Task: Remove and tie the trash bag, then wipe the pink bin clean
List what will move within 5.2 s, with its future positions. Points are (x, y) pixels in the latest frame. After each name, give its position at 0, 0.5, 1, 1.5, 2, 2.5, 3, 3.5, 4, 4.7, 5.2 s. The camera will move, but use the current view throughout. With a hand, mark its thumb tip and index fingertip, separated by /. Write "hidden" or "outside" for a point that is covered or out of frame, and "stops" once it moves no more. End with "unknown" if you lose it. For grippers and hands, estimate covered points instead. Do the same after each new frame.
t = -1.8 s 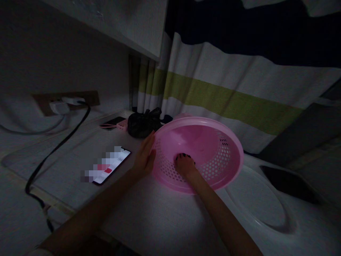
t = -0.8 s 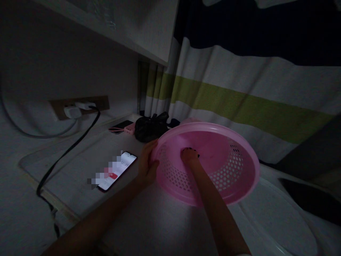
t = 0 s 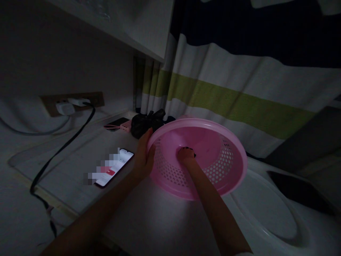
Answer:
pink perforated plastic bin: (197, 158) (199, 160) (199, 159) (199, 160) (200, 159) (197, 159) (199, 160) (199, 160) (200, 160) (197, 159) (202, 162)
small dark wiping cloth: (186, 151) (185, 159) (185, 160) (185, 151) (187, 149) (187, 149) (187, 153) (184, 159) (183, 152) (186, 148) (189, 151)
left hand: (155, 146)/(151, 130) (156, 149)/(155, 134) (158, 149)/(155, 135) (157, 148)/(155, 135) (157, 148)/(155, 137) (150, 151)/(152, 132) (156, 148)/(152, 133) (156, 148)/(154, 133) (157, 149)/(155, 135) (151, 149)/(151, 135) (163, 141)/(163, 131)
right hand: (181, 152)/(182, 153) (181, 162)/(181, 159) (181, 163)/(180, 161) (177, 155)/(180, 152) (181, 148)/(182, 149) (181, 149)/(183, 149) (181, 154)/(182, 154) (177, 163)/(179, 159) (178, 153)/(179, 152) (180, 148)/(181, 149) (181, 152)/(184, 152)

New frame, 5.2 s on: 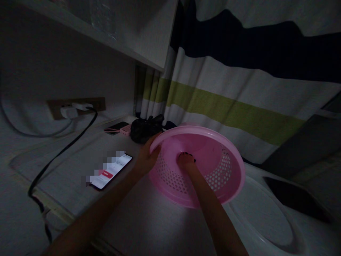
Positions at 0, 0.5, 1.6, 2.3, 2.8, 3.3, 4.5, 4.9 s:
small dark wiping cloth: (186, 156) (183, 164) (183, 154) (184, 153) (184, 153) (184, 157) (180, 159) (180, 153)
left hand: (161, 145)/(161, 135) (161, 148)/(160, 138) (158, 148)/(159, 144) (158, 146)/(158, 144) (157, 146)/(154, 134) (157, 148)/(156, 136) (159, 150)/(158, 138) (160, 149)/(159, 139)
right hand: (179, 156)/(181, 157) (178, 167)/(178, 164) (175, 156)/(179, 155) (178, 153)/(180, 154) (178, 152)/(180, 154) (179, 157)/(179, 156) (175, 161)/(176, 157) (176, 154)/(177, 153)

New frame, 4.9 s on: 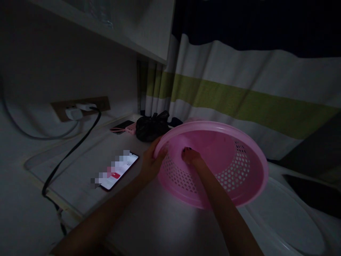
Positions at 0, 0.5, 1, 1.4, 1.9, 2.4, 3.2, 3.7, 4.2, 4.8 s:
pink perforated plastic bin: (211, 163) (211, 162) (208, 161) (209, 161) (206, 160) (207, 161) (208, 159) (204, 158) stops
small dark wiping cloth: (188, 151) (190, 149) (197, 152) (198, 152) (196, 157) (192, 163) (194, 150) (194, 150) (190, 159) (188, 155)
left hand: (166, 149)/(164, 137) (163, 151)/(161, 142) (161, 152)/(160, 136) (169, 139)/(166, 135) (165, 140)/(163, 130) (168, 142)/(165, 133) (166, 141)/(161, 127) (166, 141)/(162, 130) (165, 141)/(160, 130) (167, 141)/(163, 135)
right hand: (184, 151)/(184, 151) (186, 151)/(187, 151) (191, 153)/(193, 152) (192, 153)/(194, 151) (191, 159)/(191, 159) (186, 166)/(187, 162) (187, 149)/(189, 151) (187, 150)/(190, 150) (184, 162)/(185, 160) (183, 156)/(184, 155)

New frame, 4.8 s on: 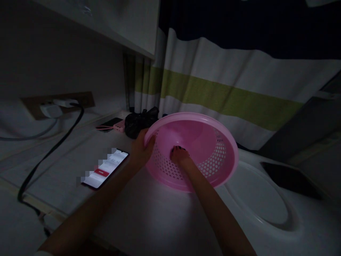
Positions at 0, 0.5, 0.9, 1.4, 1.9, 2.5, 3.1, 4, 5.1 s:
pink perforated plastic bin: (191, 151) (191, 149) (191, 150) (191, 150) (190, 150) (190, 150) (191, 148) (191, 149) (198, 152)
small dark wiping cloth: (177, 150) (180, 143) (182, 144) (184, 143) (181, 147) (180, 154) (180, 146) (181, 149) (167, 149)
left hand: (155, 136)/(152, 130) (153, 136)/(151, 133) (150, 141)/(149, 139) (152, 139)/(153, 133) (150, 142)/(146, 125) (154, 141)/(148, 124) (152, 137)/(149, 129) (151, 140)/(148, 130) (161, 150)/(161, 137)
right hand: (173, 151)/(174, 150) (172, 145)/(175, 144) (176, 143)/(178, 144) (177, 144)/(179, 145) (175, 147)/(177, 147) (173, 156)/(174, 153) (174, 145)/(176, 145) (177, 150)/(178, 148) (168, 143)/(165, 145)

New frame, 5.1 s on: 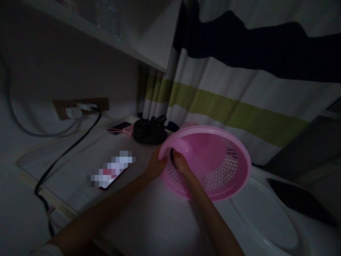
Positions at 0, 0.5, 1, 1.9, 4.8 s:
small dark wiping cloth: (173, 156) (207, 136) (202, 137) (198, 161) (174, 148)
right hand: (175, 150)/(170, 152) (214, 127)/(204, 119) (207, 133)/(205, 127) (203, 163)/(199, 162) (178, 141)/(178, 145)

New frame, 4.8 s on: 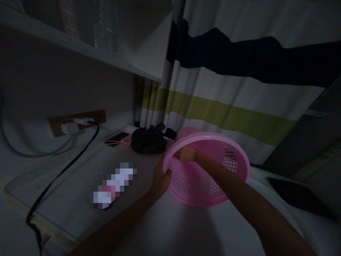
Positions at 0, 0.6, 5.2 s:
pink perforated plastic bin: (206, 167) (206, 167) (214, 171)
left hand: (169, 170)/(170, 154) (170, 171)/(170, 154) (173, 176)/(174, 165)

